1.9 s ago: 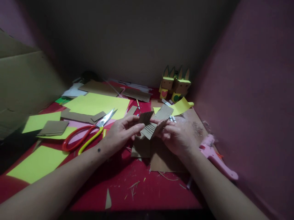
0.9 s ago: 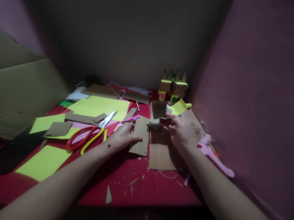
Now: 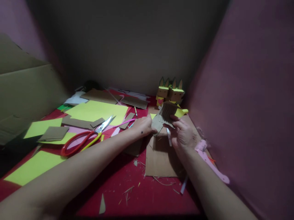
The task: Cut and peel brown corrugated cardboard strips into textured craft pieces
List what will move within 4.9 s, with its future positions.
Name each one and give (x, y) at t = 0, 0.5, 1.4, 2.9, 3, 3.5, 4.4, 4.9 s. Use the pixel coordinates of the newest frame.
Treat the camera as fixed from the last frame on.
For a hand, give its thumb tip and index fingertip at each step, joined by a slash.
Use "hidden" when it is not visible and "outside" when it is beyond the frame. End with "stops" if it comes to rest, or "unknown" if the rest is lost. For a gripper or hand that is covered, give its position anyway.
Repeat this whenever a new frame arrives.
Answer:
folded corrugated cardboard piece: (169, 114) (155, 124) hidden (154, 125) stops
long corrugated cardboard strip: (158, 122) (121, 96) (140, 118) (129, 135) (130, 135) (130, 131) (149, 126) (142, 149)
left hand: (157, 126)/(154, 120) (131, 110)/(129, 111) (145, 130)/(142, 136) (142, 132)/(139, 137) (142, 133)/(139, 138) (141, 133)/(138, 137) (129, 110)/(132, 116) (143, 134)/(143, 137)
right hand: (173, 123)/(174, 117) (158, 128)/(157, 127) (145, 137)/(147, 139) (137, 146)/(135, 146) (137, 145)/(136, 147) (140, 145)/(138, 141) (164, 121)/(165, 134) (150, 133)/(147, 134)

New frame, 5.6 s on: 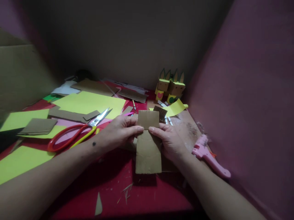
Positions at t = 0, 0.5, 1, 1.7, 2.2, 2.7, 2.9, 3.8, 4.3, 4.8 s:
long corrugated cardboard strip: (149, 141) (154, 141) (156, 144) (151, 145) (152, 144) (150, 144) (150, 144) (148, 150) (143, 134) (147, 154)
left hand: (144, 129)/(139, 134) (141, 116)/(144, 120) (145, 126)/(144, 129) (146, 129)/(145, 131) (141, 119)/(133, 125) (145, 120)/(140, 133) (145, 121)/(139, 133) (144, 124)/(140, 133) (140, 126)/(142, 133) (144, 125)/(136, 134)
right hand: (148, 129)/(145, 127) (149, 132)/(146, 133) (155, 122)/(133, 143) (150, 135)/(137, 147) (145, 134)/(135, 136) (141, 136)/(135, 124) (141, 137)/(134, 125) (140, 139)/(130, 136) (135, 145)/(136, 122) (136, 146)/(129, 142)

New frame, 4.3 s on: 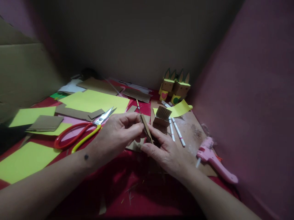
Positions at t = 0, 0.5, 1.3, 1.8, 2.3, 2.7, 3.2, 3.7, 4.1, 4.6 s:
long corrugated cardboard strip: (148, 134) (153, 155) (151, 155) (156, 154) (153, 118) (160, 115) (157, 120) (153, 124) (152, 126) (150, 128)
left hand: (146, 126)/(148, 133) (150, 125)/(142, 135) (148, 132)/(147, 142) (145, 115)/(142, 115) (134, 107)/(132, 111) (145, 115)/(140, 116) (150, 129)/(151, 127) (150, 135)/(148, 136) (149, 133)/(147, 136) (146, 130)/(145, 136)
right hand: (141, 145)/(141, 122) (142, 146)/(134, 142) (149, 130)/(140, 148) (154, 121)/(137, 133) (183, 111)/(157, 112) (160, 121)/(153, 124) (153, 127)/(148, 127) (150, 132)/(144, 137) (150, 132)/(145, 141) (150, 133)/(145, 144)

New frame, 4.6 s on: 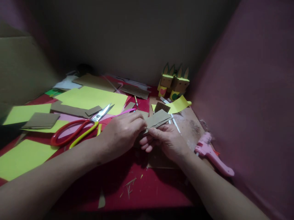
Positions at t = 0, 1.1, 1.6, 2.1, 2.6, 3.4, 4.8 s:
long corrugated cardboard strip: (148, 124) (148, 126) (147, 127) (147, 127) (142, 129) (148, 127) (132, 154)
left hand: (144, 126)/(142, 132) (143, 132)/(138, 141) (144, 134)/(140, 143) (145, 131)/(138, 137) (135, 117)/(131, 123) (147, 135)/(145, 139) (138, 116)/(133, 121)
right hand: (147, 128)/(143, 140) (142, 135)/(140, 146) (145, 143)/(138, 152) (144, 139)/(140, 147) (146, 137)/(142, 146) (145, 142)/(138, 150) (147, 149)/(146, 159)

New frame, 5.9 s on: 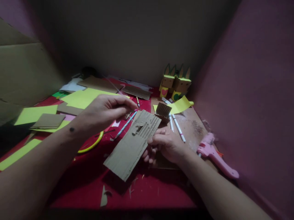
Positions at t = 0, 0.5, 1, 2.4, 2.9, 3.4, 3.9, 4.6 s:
long corrugated cardboard strip: (133, 145) (135, 145) (140, 138) (149, 126) (149, 127) (147, 125) (148, 123) (152, 123)
left hand: (132, 109)/(135, 110) (134, 107)/(132, 113) (141, 126)/(141, 128) (144, 135)/(141, 142) (147, 128)/(140, 135) (141, 121)/(139, 121) (131, 105)/(128, 108) (142, 132)/(142, 139)
right hand: (147, 144)/(145, 150) (149, 144)/(147, 144) (152, 136)/(148, 134) (149, 139)/(144, 147) (148, 136)/(144, 143) (150, 134)/(143, 136) (152, 132)/(147, 135) (149, 133)/(147, 136)

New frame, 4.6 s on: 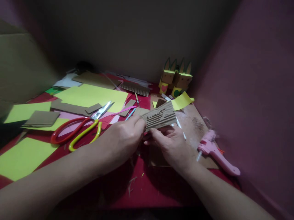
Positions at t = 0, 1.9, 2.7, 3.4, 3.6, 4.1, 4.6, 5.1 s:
long corrugated cardboard strip: (152, 120) (155, 115) (153, 119) (154, 120) (153, 122) (154, 119) (153, 122) (152, 125)
right hand: (149, 131)/(146, 134) (161, 124)/(158, 126) (156, 119)/(151, 121) (153, 122)/(152, 130) (152, 124)/(152, 134) (150, 126)/(152, 140) (153, 123)/(151, 130) (152, 124)/(148, 129)

